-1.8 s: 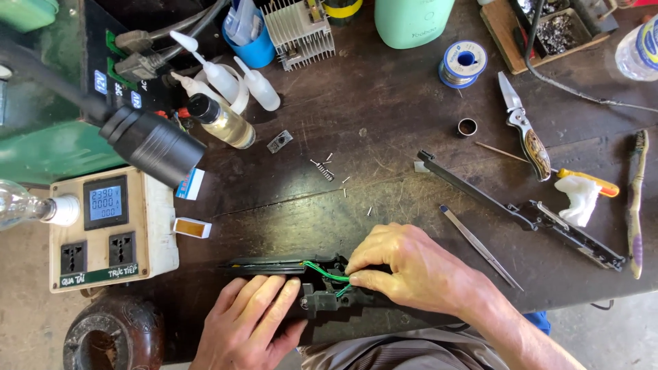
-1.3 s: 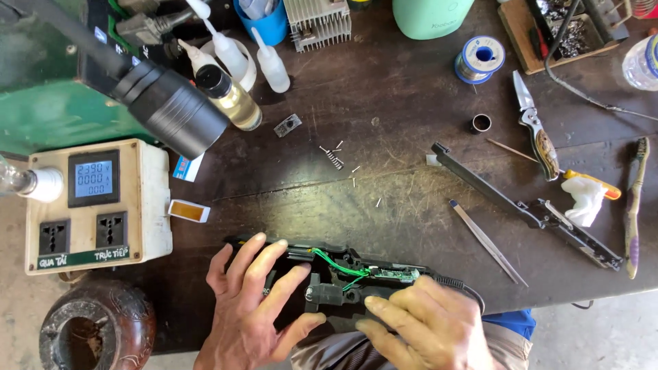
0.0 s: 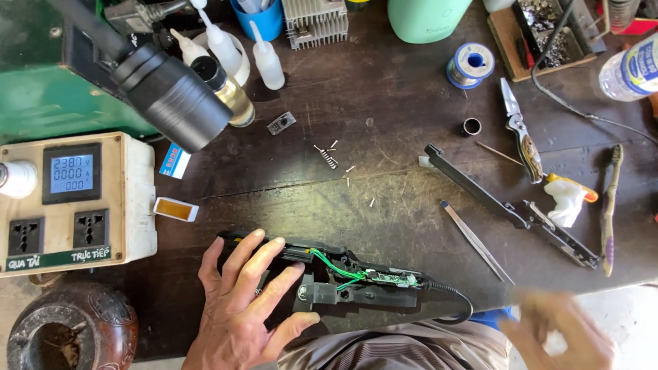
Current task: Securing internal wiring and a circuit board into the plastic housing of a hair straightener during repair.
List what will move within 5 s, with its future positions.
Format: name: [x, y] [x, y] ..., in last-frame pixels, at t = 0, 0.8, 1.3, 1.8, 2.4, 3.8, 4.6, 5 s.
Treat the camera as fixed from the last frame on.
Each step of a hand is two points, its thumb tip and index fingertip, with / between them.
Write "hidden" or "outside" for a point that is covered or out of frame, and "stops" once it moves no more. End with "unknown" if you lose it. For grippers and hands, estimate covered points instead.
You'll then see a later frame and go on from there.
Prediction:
metal tweezers: [477, 242] [491, 290] [494, 352] [427, 338] [351, 321] hidden [343, 334] [371, 333]
left hand: [315, 316]/[298, 270] [314, 316]/[296, 270] [312, 325]/[293, 274] [314, 315]/[315, 280] [322, 310]/[311, 282] outside/[337, 369] [308, 348]/[309, 328] [298, 313]/[309, 301]
right hand: [498, 313]/[507, 295] [492, 325]/[492, 293] [486, 351]/[458, 350] [431, 362]/[406, 333] outside/[371, 344] outside/[406, 367] [351, 337]/[359, 328] [380, 333]/[379, 327]

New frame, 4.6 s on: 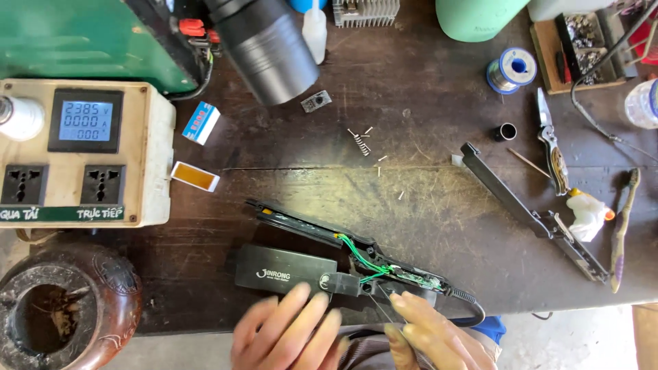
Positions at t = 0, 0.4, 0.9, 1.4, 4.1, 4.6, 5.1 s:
opened black hair straightener: [344, 265] [348, 261] [348, 258] [344, 257] hidden [422, 249] [369, 273]
metal tweezers: [396, 324] [402, 328] [421, 318] [418, 316] outside hidden hidden
orange-handled paintbrush: outside outside outside outside outside [601, 182] [501, 229]
left hand: [339, 336]/[338, 316] [339, 299]/[349, 287] [334, 292]/[343, 286] [332, 291]/[343, 286] unknown
right hand: [390, 329]/[405, 320] [400, 328]/[400, 322] [392, 314]/[401, 302] [383, 314]/[390, 301] outside outside unknown

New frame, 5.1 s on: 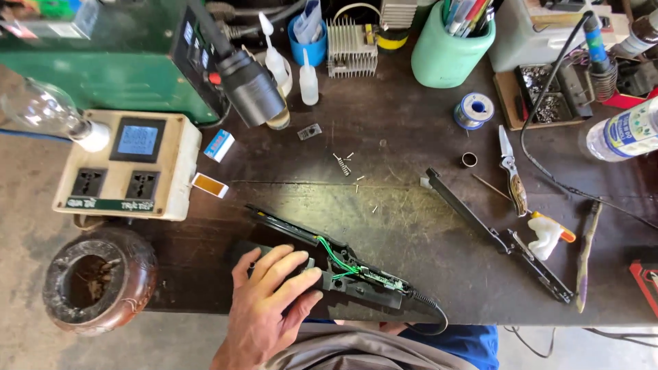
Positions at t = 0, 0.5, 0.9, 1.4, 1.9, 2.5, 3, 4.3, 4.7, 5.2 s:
opened black hair straightener: [329, 269] [317, 264] [315, 258] [314, 256] [324, 265] [342, 256] [378, 251] [371, 243] [372, 242] [370, 247]
metal tweezers: hidden hidden [360, 291] hidden hidden [480, 264] [514, 280] stops
orange-handled paintbrush: [452, 253] [328, 288] [342, 276] [350, 302] [405, 265] [458, 228] [470, 233] stops
left hand: [318, 291]/[319, 276] [312, 287]/[310, 276] [313, 284]/[308, 273] [309, 288]/[307, 274] [315, 286]/[311, 273] [341, 282]/[336, 271] [381, 262]/[372, 243] [378, 262]/[363, 249] [379, 258]/[362, 250] [383, 262]/[368, 253]

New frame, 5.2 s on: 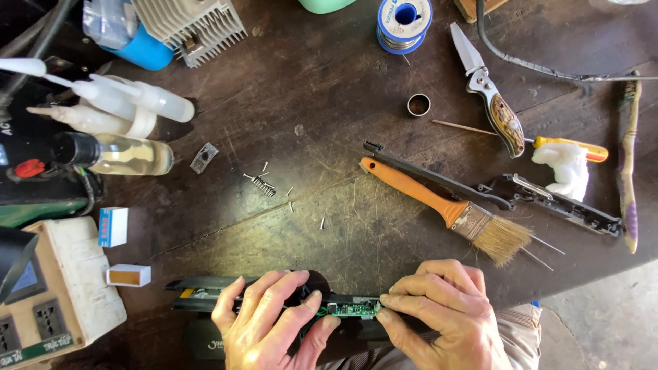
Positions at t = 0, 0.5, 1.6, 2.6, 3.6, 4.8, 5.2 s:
opened black hair straightener: [314, 303] [314, 310] [283, 325] [279, 316] [290, 305] [294, 328] [292, 328]
metal tweezers: [526, 245] [526, 245] [526, 245] [526, 245] [526, 245] [556, 245] [584, 215]
left hand: [338, 315]/[319, 302] [337, 312]/[319, 307] outside/[249, 348] [265, 334]/[280, 329] [271, 320]/[288, 317] [282, 322]/[283, 326] [267, 318]/[279, 328]
right hand: [377, 307]/[384, 300] [376, 310]/[382, 306] [371, 319]/[366, 306] [331, 344]/[314, 329] [332, 318]/[319, 315] [551, 256]/[560, 227] [586, 264]/[594, 251]

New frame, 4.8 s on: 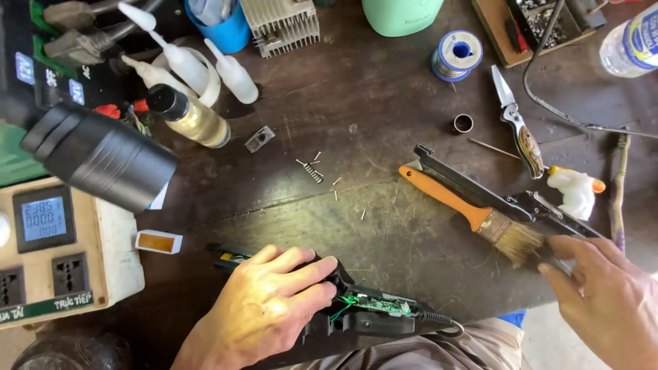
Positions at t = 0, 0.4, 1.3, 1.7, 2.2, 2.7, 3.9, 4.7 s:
opened black hair straightener: [334, 298] [333, 298] [319, 292] stops
metal tweezers: [550, 259] [571, 238] [436, 306] [405, 311] [384, 321] [382, 317] stops
left hand: [324, 291]/[323, 296] [310, 286]/[319, 298] [303, 284]/[308, 296] [312, 291]/[309, 300] [314, 294]/[312, 301] [317, 300]/[317, 297] stops
right hand: [546, 268]/[554, 243] [572, 279]/[578, 270] [404, 300]/[399, 280] [362, 305]/[369, 301] [355, 314]/[359, 313] [358, 307]/[358, 307] [361, 304]/[364, 307] [359, 300]/[364, 306]

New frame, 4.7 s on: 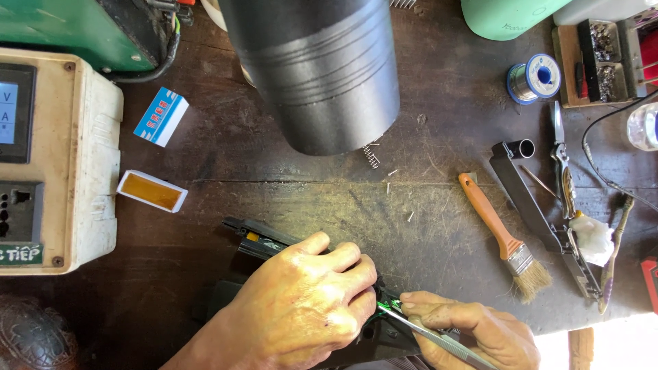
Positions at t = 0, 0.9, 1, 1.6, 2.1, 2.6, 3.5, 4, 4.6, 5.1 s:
opened black hair straightener: [358, 296] [367, 302] [368, 302] [374, 302] [383, 302] [381, 301] [377, 299] [374, 294] [372, 295] [373, 305]
metal tweezers: [437, 338] [547, 353] [520, 321] [431, 213] [401, 216] stops
left hand: [357, 308]/[353, 302] [351, 297]/[347, 310] [353, 295]/[345, 310] [359, 300]/[358, 302] [364, 297]/[372, 299] [370, 300]/[372, 297] [365, 303]/[364, 302] [366, 298]/[356, 305] [362, 298]/[354, 306] [345, 326]/[352, 299]
right hand: [410, 317]/[417, 326] [488, 333]/[475, 323] [482, 323]/[455, 309] [457, 255]/[475, 238] [412, 303]/[416, 296] [405, 306]/[414, 314] [399, 305]/[414, 313] [404, 309]/[398, 306] [396, 315]/[391, 305] [399, 310]/[398, 310]

